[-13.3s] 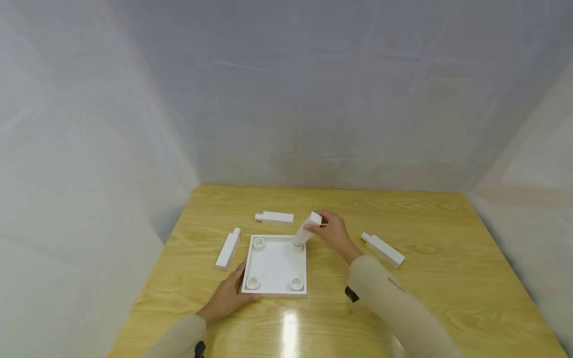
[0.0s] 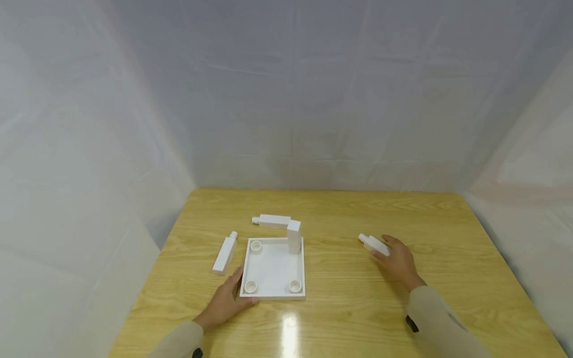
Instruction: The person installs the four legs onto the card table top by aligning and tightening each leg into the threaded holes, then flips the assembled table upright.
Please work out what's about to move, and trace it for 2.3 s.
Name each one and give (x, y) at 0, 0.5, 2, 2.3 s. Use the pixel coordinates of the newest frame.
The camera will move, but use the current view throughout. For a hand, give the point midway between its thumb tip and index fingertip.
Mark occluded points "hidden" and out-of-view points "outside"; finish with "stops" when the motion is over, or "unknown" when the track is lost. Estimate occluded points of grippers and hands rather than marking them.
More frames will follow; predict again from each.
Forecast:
white table leg: (378, 248) (380, 250) (345, 250) (334, 254)
right hand: (367, 241) (376, 249) (342, 250) (330, 251)

